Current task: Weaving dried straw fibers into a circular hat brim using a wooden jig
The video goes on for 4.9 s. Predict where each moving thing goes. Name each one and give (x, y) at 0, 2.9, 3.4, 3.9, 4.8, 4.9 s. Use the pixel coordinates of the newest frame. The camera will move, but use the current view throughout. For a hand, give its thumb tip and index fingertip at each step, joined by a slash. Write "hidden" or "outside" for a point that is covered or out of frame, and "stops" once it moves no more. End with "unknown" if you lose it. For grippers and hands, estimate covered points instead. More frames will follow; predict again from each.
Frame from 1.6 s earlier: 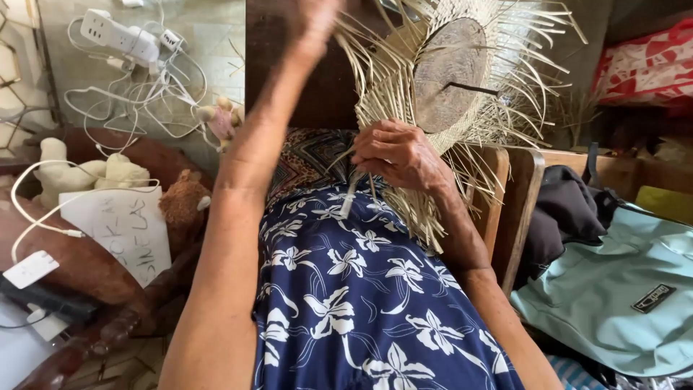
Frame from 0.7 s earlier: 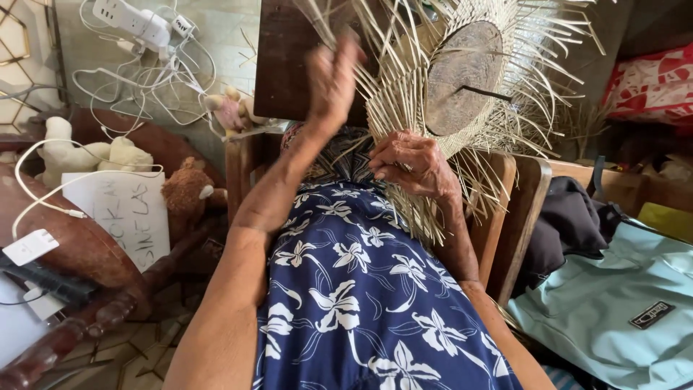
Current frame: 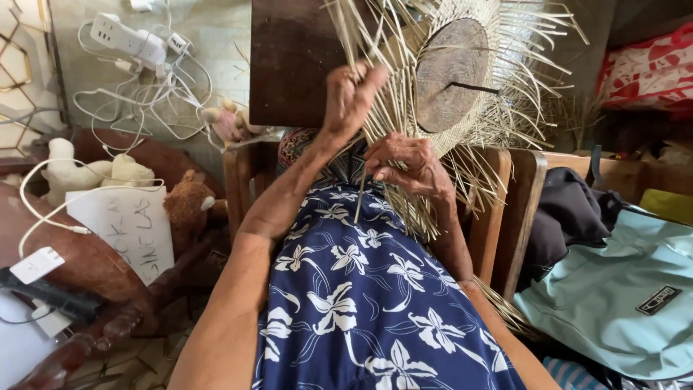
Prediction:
partly woven straw hat on round wooden form: (450, 78) hidden (443, 170) stops
tied bundle of straw strips: (493, 300) (449, 247) (457, 252) (458, 253) (419, 216) (419, 216)
left hand: (380, 73)/(378, 90) (396, 200)/(391, 194) (398, 205)/(401, 200) (393, 210)/(393, 210) (371, 228)/(365, 224) (366, 228)/(363, 230)

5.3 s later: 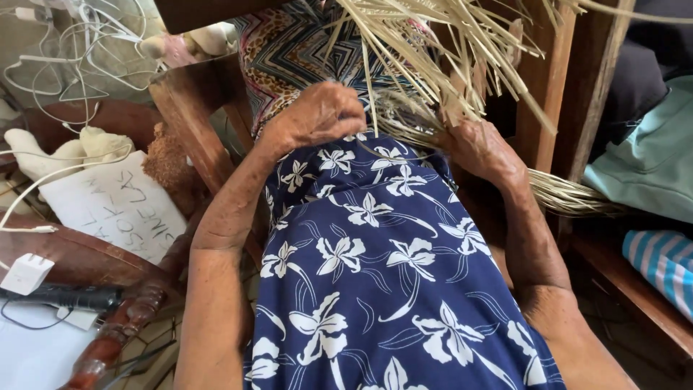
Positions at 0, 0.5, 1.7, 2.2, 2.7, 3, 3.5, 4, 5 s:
tied bundle of straw strips: (487, 163) (479, 155) (484, 156) (475, 155) (457, 144) stops
single long straw strip: hidden hidden (385, 138) (281, 99) (341, 130) (354, 129) outside (391, 74) outside
left hand: (364, 125)/(353, 133) (362, 89)/(359, 90) (347, 152)/(345, 163) (216, 54)/(228, 62) (301, 136)/(321, 142) (322, 125)/(325, 125) (127, 14)/(149, 24) (263, 85)/(274, 96) (284, 18)/(299, 24)
right hand: (431, 139)/(450, 142) (440, 122)/(438, 96) (364, 158)/(359, 150) (598, 200)/(583, 154) (373, 169)/(358, 144) (352, 121)/(362, 109) unknown

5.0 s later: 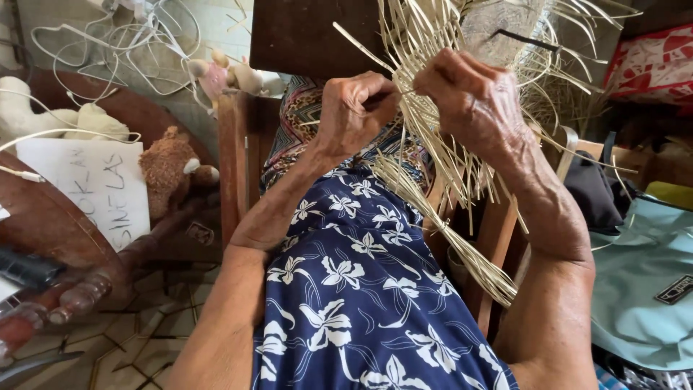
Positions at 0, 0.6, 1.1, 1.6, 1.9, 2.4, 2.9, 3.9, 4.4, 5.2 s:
partly woven straw hat on round wooden form: (489, 49) (489, 49) (489, 49) (478, 47) (483, 54) (482, 53) (491, 38) (485, 43) (486, 44) (504, 50)
single long straw strip: (433, 85) (419, 62) (412, 70) (415, 62) (428, 47) (426, 51) hidden hidden hidden hidden
left hand: (388, 92)/(394, 99) (325, 86)/(332, 89) (377, 81)/(381, 82) (388, 70)/(389, 80) (389, 66)/(390, 76) (390, 68)/(391, 76) (392, 66)/(388, 78) (391, 69)/(393, 69) (393, 61)/(391, 73) (407, 65)/(406, 70)
right hand: (432, 63)/(434, 79) (442, 36)/(455, 57) (423, 47)/(437, 59) (437, 36)/(452, 46) outside (472, 44)/(458, 30) (391, 74)/(393, 64) (388, 47)/(398, 55) (394, 59)/(401, 63) (411, 32)/(417, 45)

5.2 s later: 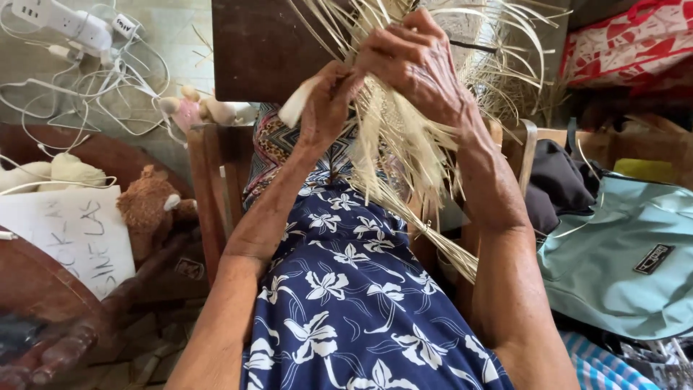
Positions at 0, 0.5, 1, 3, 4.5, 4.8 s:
left hand: (359, 78)/(359, 83) (357, 69)/(361, 75) (358, 69)/(361, 69) (373, 56)/(367, 46) (378, 35)/(370, 40) (378, 39)/(383, 42)
right hand: (355, 48)/(363, 59) (366, 70)/(374, 52) (354, 56)/(360, 57) (378, 41)/(385, 39) (392, 29)/(395, 33) (404, 9)/(402, 24)

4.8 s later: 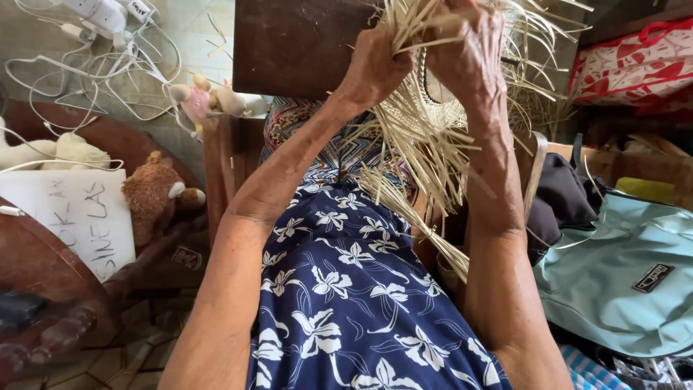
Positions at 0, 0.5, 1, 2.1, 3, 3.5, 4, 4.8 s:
right hand: (432, 14)/(428, 29) (436, 37)/(426, 36) (414, 58)/(442, 51) (431, 63)/(443, 76) (534, 190)/(538, 203) (542, 209)/(539, 210) (572, 159)/(568, 167) (396, 75)/(400, 73)

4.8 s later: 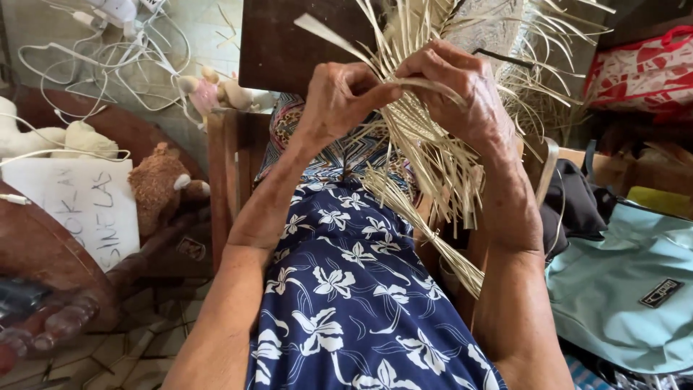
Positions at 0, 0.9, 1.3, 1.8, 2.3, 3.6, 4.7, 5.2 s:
single long straw strip: hidden (387, 82) (388, 76) (412, 55) (405, 60) hidden hidden hidden
left hand: (396, 91)/(379, 105) (356, 115)/(360, 119) (364, 82)/(368, 85) (371, 80)/(372, 93) (373, 80)/(373, 92) (373, 84)/(375, 90) (376, 74)/(380, 76) (378, 73)/(381, 82)
right hand: (402, 73)/(406, 71) (393, 71)/(401, 72) (387, 67)/(394, 61) (539, 14)/outside (423, 41)/(434, 32) (377, 60)/(373, 66) (385, 60)/(382, 69) (410, 47)/(401, 48)

